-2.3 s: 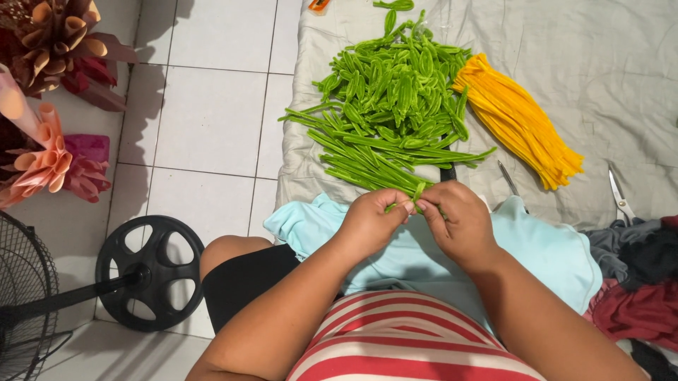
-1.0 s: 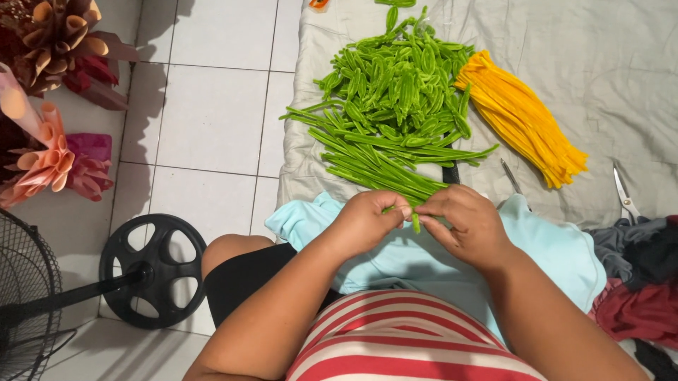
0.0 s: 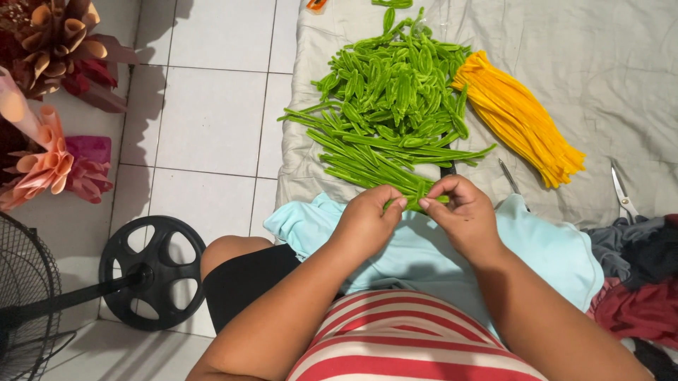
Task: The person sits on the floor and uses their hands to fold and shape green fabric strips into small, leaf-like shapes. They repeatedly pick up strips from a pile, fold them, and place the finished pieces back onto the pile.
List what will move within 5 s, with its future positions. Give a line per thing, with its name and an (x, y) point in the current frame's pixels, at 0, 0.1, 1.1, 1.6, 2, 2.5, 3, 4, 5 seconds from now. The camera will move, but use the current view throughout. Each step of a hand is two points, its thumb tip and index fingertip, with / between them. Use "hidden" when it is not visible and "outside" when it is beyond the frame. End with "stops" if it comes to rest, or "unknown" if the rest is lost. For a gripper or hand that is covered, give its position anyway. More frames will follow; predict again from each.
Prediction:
green pipe cleaner leaf: (413, 203) (415, 199) (416, 207) (416, 203) (415, 205) (418, 204) (417, 207) (430, 219) (408, 214)
left hand: (402, 202)/(403, 206) (402, 199)/(402, 203) (408, 205)/(404, 210) (406, 208)/(401, 213) (409, 212)/(402, 216) (411, 210)/(413, 207) (409, 210)/(413, 209) (419, 219)/(422, 220) (389, 218)/(394, 213)
right hand: (425, 202)/(432, 192) (428, 203)/(432, 190) (420, 209)/(431, 207) (417, 209)/(428, 211) (413, 207)/(425, 208) (424, 210)/(427, 192) (416, 219)/(419, 201) (448, 223)/(451, 223) (416, 213)/(426, 227)

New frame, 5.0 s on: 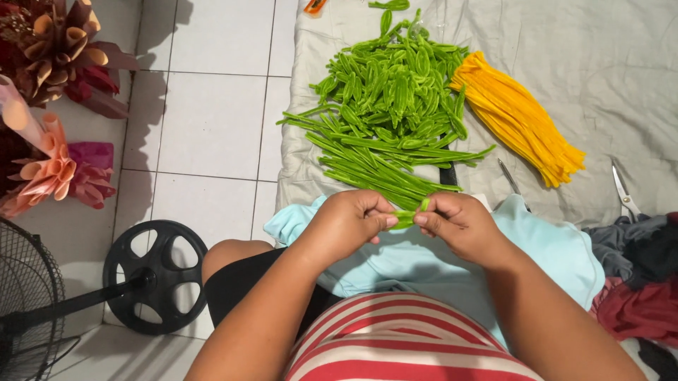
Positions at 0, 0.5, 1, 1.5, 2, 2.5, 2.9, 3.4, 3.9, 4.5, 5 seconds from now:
green pipe cleaner leaf: (407, 218) (414, 203) (418, 216) (413, 214) (411, 215) (412, 215) (407, 207) (413, 206) (411, 197) (354, 173) (396, 173)
left hand: (387, 222)/(393, 217) (413, 213)/(414, 213) (406, 216)/(407, 215) (408, 212)/(408, 207) (417, 215)/(419, 209) (412, 219)/(414, 210) (413, 209)/(413, 204) (403, 204)/(399, 210) (388, 174)/(395, 184) (358, 167)/(356, 165) (320, 154)/(341, 154)
right hand: (414, 216)/(425, 230) (419, 209)/(428, 219) (420, 214)/(413, 202) (421, 215)/(416, 204) (424, 213)/(424, 222) (426, 220)/(426, 215) (423, 213)/(421, 205) (419, 210)/(416, 196) (425, 201)/(429, 220) (410, 220)/(407, 203) (408, 195)/(406, 201)

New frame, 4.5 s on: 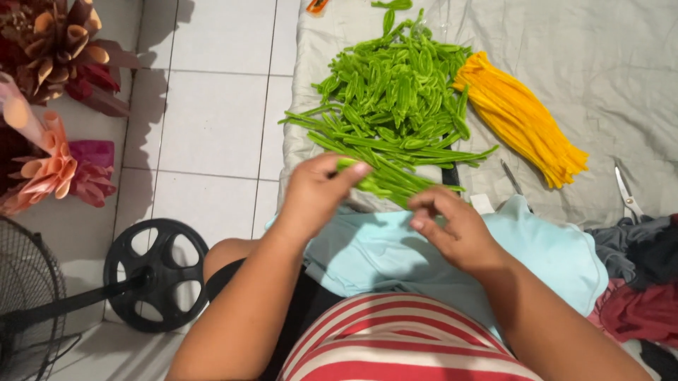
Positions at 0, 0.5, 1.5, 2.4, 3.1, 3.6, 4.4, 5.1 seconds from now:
green pipe cleaner leaf: (357, 173) (399, 173) hidden hidden hidden hidden hidden hidden
long green pipe cleaner: hidden hidden hidden (396, 168) (378, 148) (373, 150) (413, 210) (406, 234)
left hand: (361, 166)/(359, 165) (323, 153)/(343, 153) (383, 241)/(385, 235) (374, 178)/(375, 181) (361, 161)/(369, 166) (358, 163)/(366, 166) (409, 212)/(416, 227) (422, 220)/(429, 240)
right hand: (413, 220)/(410, 203) (411, 195)/(409, 201) (453, 161)/(452, 163) (456, 185)/(447, 176) (415, 203)/(415, 204) (416, 205)/(416, 203) (425, 203)/(421, 190) (429, 207)/(429, 196)

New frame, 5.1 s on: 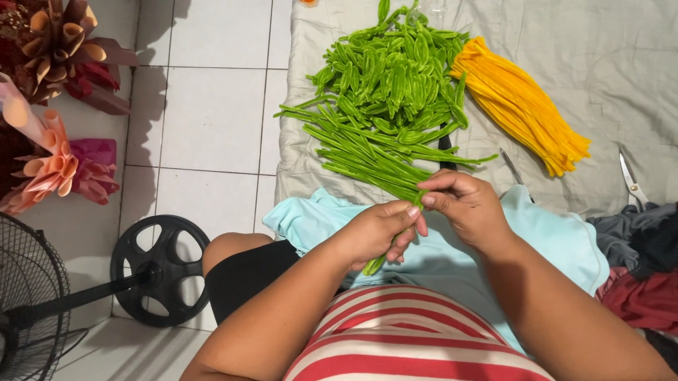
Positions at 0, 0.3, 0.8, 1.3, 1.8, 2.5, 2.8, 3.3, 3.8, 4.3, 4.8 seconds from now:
long green pipe cleaner: (400, 225) (422, 201) (441, 190) (468, 178) (454, 176) (438, 187) (441, 178) (444, 179) (433, 182) (432, 181) (430, 197)
left hand: (416, 211)/(424, 231) (422, 211)/(426, 226) (415, 212)/(418, 238) (382, 201)/(376, 226) (430, 206)/(418, 197) (395, 191)/(401, 192) (418, 209)/(423, 222) (420, 211)/(424, 230) (420, 198)/(423, 201) (416, 194)/(420, 200) (421, 206)/(424, 205)
right hand: (424, 198)/(424, 187) (443, 177)/(439, 182) (483, 151)/(476, 157) (513, 139)/(512, 145) (499, 141)/(490, 148) (489, 144)/(486, 151) (475, 155)/(464, 142) (455, 162)/(450, 161) (436, 174)/(434, 171) (445, 170)/(437, 166) (435, 179)/(431, 187)

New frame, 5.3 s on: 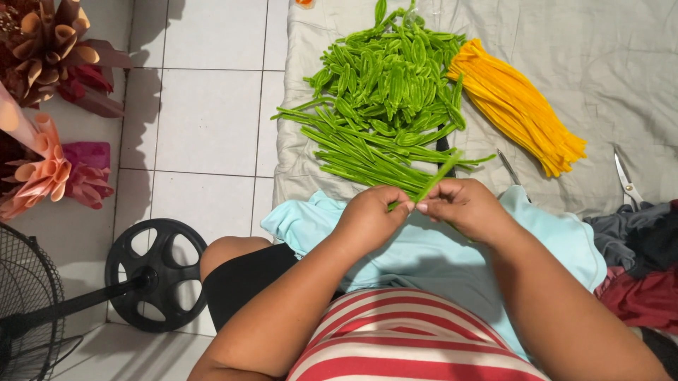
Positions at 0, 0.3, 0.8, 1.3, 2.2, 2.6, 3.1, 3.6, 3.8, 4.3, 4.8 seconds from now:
left hand: (408, 206)/(409, 206) (408, 200)/(409, 204) (411, 206)/(411, 211) (411, 205)/(413, 209) (412, 211)/(411, 210) (404, 201)/(401, 213) (394, 194)/(396, 224) (397, 195)/(396, 214) (394, 198)/(398, 215) (416, 214)/(414, 206) (411, 213)/(408, 206)
right hand: (423, 208)/(425, 204) (416, 200)/(417, 191) (418, 211)/(420, 203) (420, 204)/(427, 190) (431, 197)/(432, 192) (429, 199)/(433, 196) (433, 204)/(439, 203) (434, 198)/(439, 198) (432, 198)/(439, 198) (422, 214)/(423, 211) (420, 214)/(422, 199)

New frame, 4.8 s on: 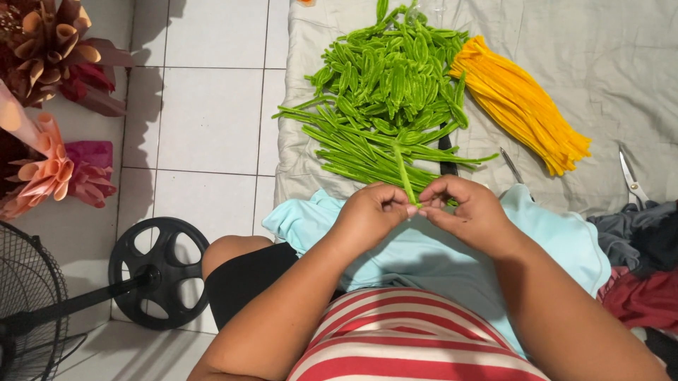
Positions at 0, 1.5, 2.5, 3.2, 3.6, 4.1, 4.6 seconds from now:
long green pipe cleaner: (413, 199) (401, 186) (399, 189) (406, 195) (404, 198) (406, 198) (410, 192)
left hand: (412, 212)/(409, 205) (385, 183)/(386, 176) (398, 183)/(399, 178) (398, 195)/(400, 190) (401, 201)/(403, 199) (405, 203)/(408, 202) (396, 184)/(401, 185)
right hand: (422, 213)/(424, 198) (411, 196)/(406, 209) (412, 196)/(412, 211) (413, 201)/(411, 185) (417, 199)/(412, 194) (418, 197)/(413, 192) (429, 195)/(439, 168)

